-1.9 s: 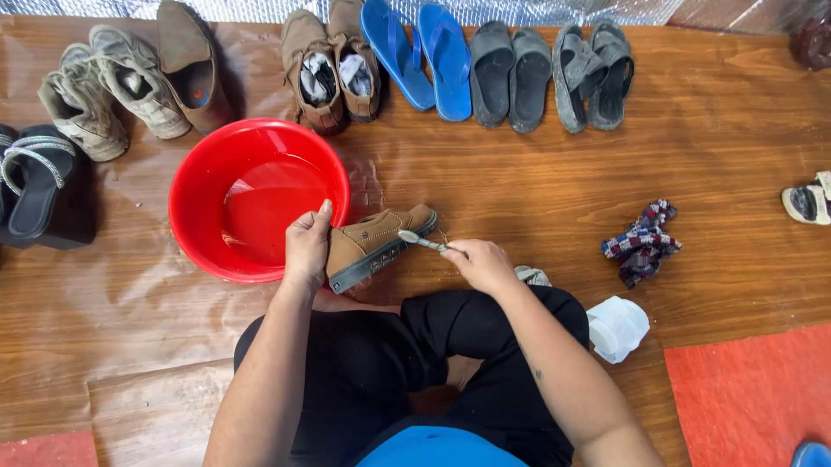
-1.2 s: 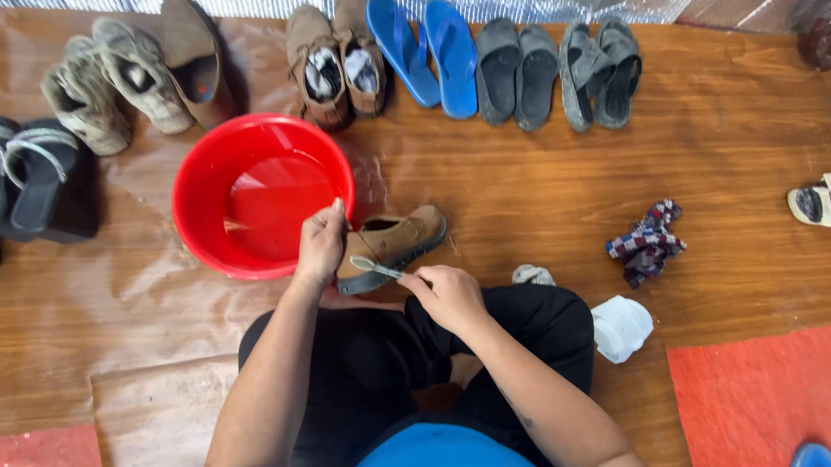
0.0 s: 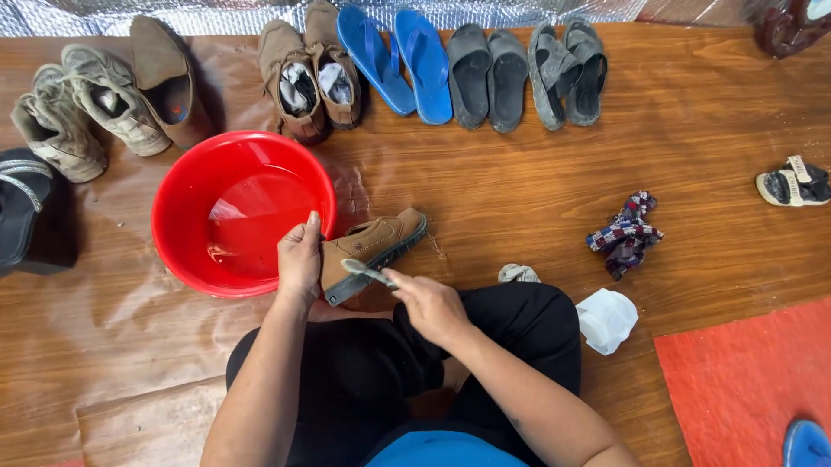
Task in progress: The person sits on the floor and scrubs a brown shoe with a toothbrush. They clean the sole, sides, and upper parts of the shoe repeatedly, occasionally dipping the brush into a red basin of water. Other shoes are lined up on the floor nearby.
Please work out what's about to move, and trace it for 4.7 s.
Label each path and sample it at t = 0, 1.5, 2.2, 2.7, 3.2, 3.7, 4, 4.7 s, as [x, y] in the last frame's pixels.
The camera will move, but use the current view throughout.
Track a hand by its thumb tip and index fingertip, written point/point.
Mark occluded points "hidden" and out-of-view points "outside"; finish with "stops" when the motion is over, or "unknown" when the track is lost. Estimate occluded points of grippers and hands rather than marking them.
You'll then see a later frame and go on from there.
white and green toothbrush: [373, 274] [393, 272] [384, 272] [357, 287] [400, 249] [417, 254] [386, 262] [404, 247]
left hand: [315, 214]/[321, 241] [332, 215]/[326, 237] [334, 214]/[329, 237] [328, 213]/[328, 237] [325, 211]/[324, 237] [325, 214]/[325, 239] [295, 209]/[322, 232] [313, 218]/[348, 242]
right hand: [396, 292]/[387, 273] [405, 291]/[411, 296] [394, 295]/[401, 303] [374, 296]/[385, 302] [415, 268]/[416, 275] [429, 272]/[433, 276] [405, 279]/[408, 285] [420, 257]/[422, 255]

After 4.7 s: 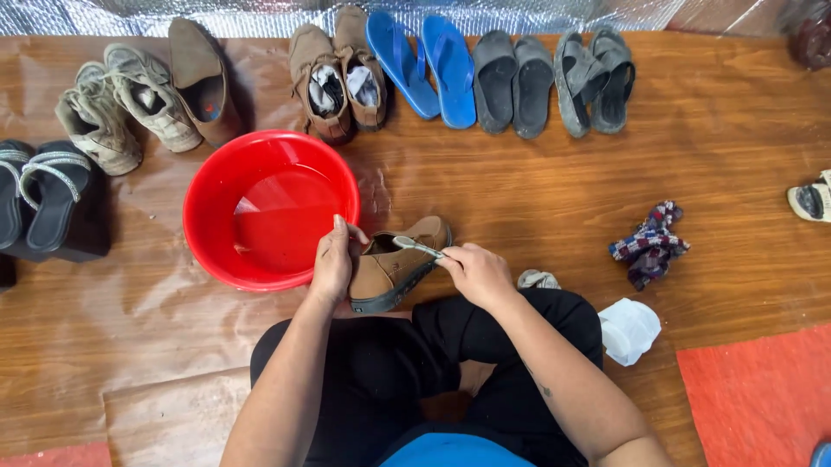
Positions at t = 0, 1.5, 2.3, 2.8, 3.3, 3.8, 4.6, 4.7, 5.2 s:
brown shoe with dark sole: [396, 265] [393, 258] [382, 251] [381, 249] [380, 247] [379, 237] [386, 264] [386, 264] [387, 271]
white and green toothbrush: [425, 249] [448, 241] [419, 247] [441, 247] [426, 245] [388, 262] [420, 247] [409, 259] [407, 284]
left hand: [337, 218]/[370, 242] [321, 214]/[352, 239] [313, 210]/[340, 234] [313, 209]/[336, 232] [314, 208]/[339, 231] [324, 206]/[339, 232] [368, 232]/[371, 233] [359, 227]/[368, 229] [373, 238]/[378, 236]
right hand: [441, 260]/[442, 258] [455, 260]/[456, 259] [430, 271]/[432, 273] [453, 267]/[454, 265] [438, 267]/[438, 262] [405, 278]/[405, 275] [437, 269]/[428, 261] [425, 278]/[416, 277] [418, 299]/[428, 315]

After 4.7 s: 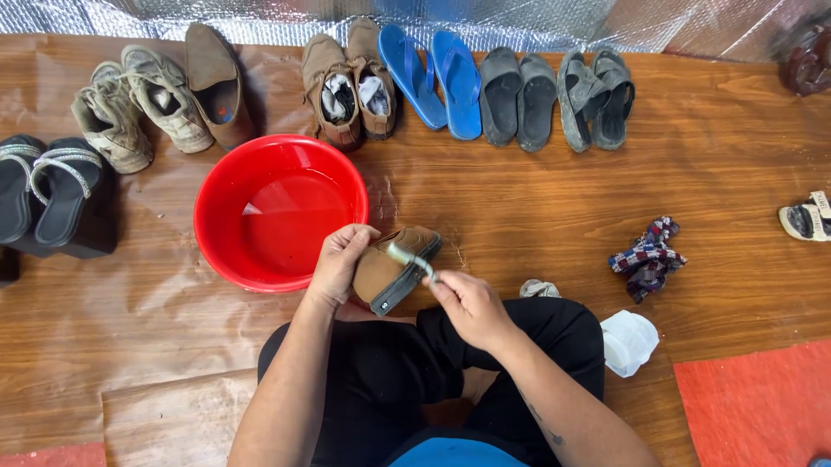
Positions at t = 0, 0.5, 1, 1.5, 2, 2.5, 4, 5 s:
brown shoe with dark sole: [393, 267] [396, 273] [394, 278] [394, 279] [389, 268] [371, 255] [403, 220] [378, 219]
white and green toothbrush: [418, 262] [414, 287] [431, 257] [407, 290] [404, 282] [432, 242] [451, 192] [422, 269]
left hand: [367, 230]/[376, 233] [383, 240]/[387, 239] [360, 225]/[379, 250] [346, 216]/[377, 256] [347, 210]/[357, 243] [304, 206]/[325, 229] [398, 209]/[402, 207] [373, 203]/[378, 196]
right hand: [433, 281]/[424, 280] [424, 302]/[434, 319] [444, 280]/[448, 293] [423, 299]/[425, 299] [422, 299]/[425, 306] [438, 262]/[436, 278] [416, 231]/[424, 196] [435, 294]/[426, 303]

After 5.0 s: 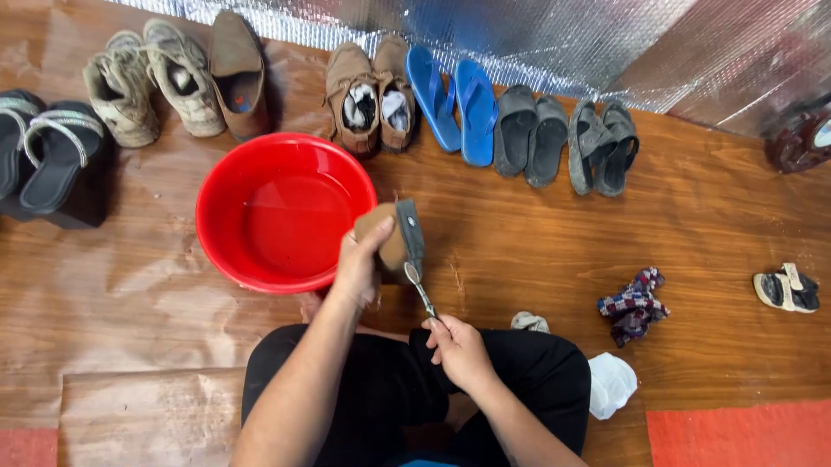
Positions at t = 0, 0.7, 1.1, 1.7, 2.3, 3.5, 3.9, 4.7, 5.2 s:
brown shoe with dark sole: [391, 239] [404, 280] [421, 294] [404, 267] [398, 262] [400, 255] [389, 242] [392, 248] [392, 265]
white and green toothbrush: [423, 293] [439, 316] [429, 318] [457, 294] [436, 280] [430, 283] [432, 291] [475, 292] [397, 276]
left hand: [390, 222]/[393, 215] [405, 237]/[395, 247] [430, 253]/[415, 262] [379, 218]/[378, 239] [367, 218]/[369, 241] [402, 233]/[397, 236] [389, 217]/[389, 221] [352, 236]/[347, 232] [359, 246]/[356, 246]
right hand: [434, 320]/[423, 327] [456, 314]/[452, 308] [445, 320]/[453, 318] [464, 316]/[460, 306] [448, 301]/[439, 315] [449, 289]/[458, 285] [444, 297]/[453, 298] [469, 291]/[454, 291] [409, 298]/[397, 307]

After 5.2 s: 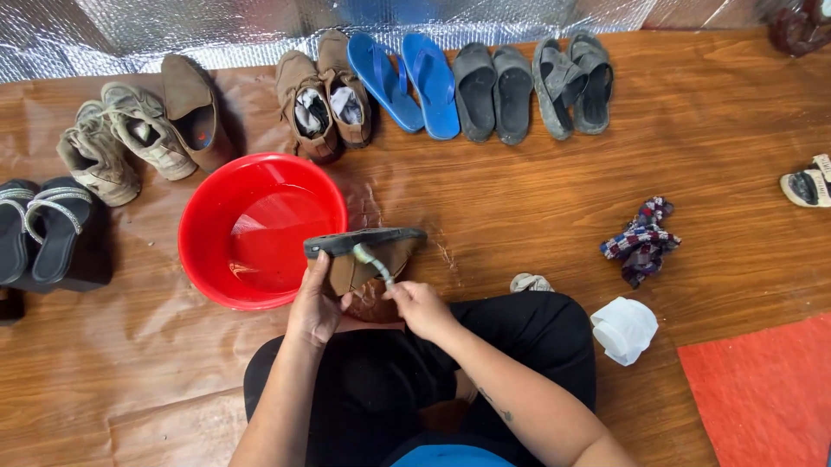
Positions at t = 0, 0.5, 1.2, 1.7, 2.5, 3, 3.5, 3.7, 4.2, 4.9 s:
white and green toothbrush: [378, 266] [367, 281] hidden hidden [375, 265] [413, 245] [397, 263] [395, 259] [439, 238] [431, 234]
left hand: [325, 245]/[328, 246] [337, 243]/[327, 254] [349, 238]/[330, 251] [356, 234]/[338, 247] [365, 261]/[329, 247] stops
right hand: [393, 285]/[386, 295] [386, 295]/[383, 307] [658, 283]/[640, 286] [757, 327]/[773, 318] [399, 288]/[389, 265] [424, 278]/[415, 259] [422, 280]/[416, 265] [421, 277]/[416, 264] [447, 265]/[442, 259] [443, 265]/[439, 245]

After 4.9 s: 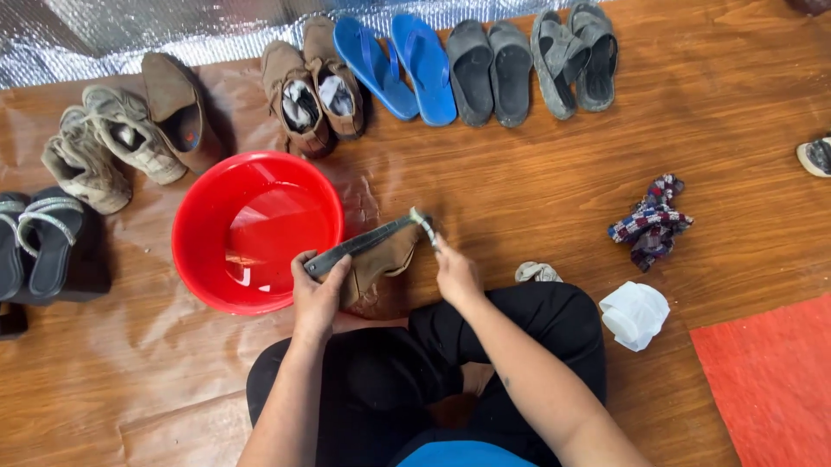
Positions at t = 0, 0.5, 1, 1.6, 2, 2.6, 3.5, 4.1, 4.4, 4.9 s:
white and green toothbrush: [427, 228] [428, 235] [381, 268] [418, 243] [414, 240] [426, 244] [424, 248] [412, 244] [420, 235] [430, 230]
left hand: [353, 263]/[319, 258] [348, 254]/[312, 242] [336, 234]/[312, 237] [343, 240]/[316, 245] [353, 241]/[325, 245] [349, 240]/[331, 251] [358, 246]/[335, 249] [367, 255]/[334, 251] [365, 257]/[332, 253] [351, 254]/[327, 256]
right hand: [441, 260]/[436, 240] [448, 241]/[445, 235] [404, 297]/[395, 283] [428, 276]/[419, 256] [430, 273]/[424, 254] [432, 278]/[430, 265] [438, 276]/[434, 265] [440, 264]/[436, 252] [441, 258]/[438, 245] [448, 251]/[447, 240]

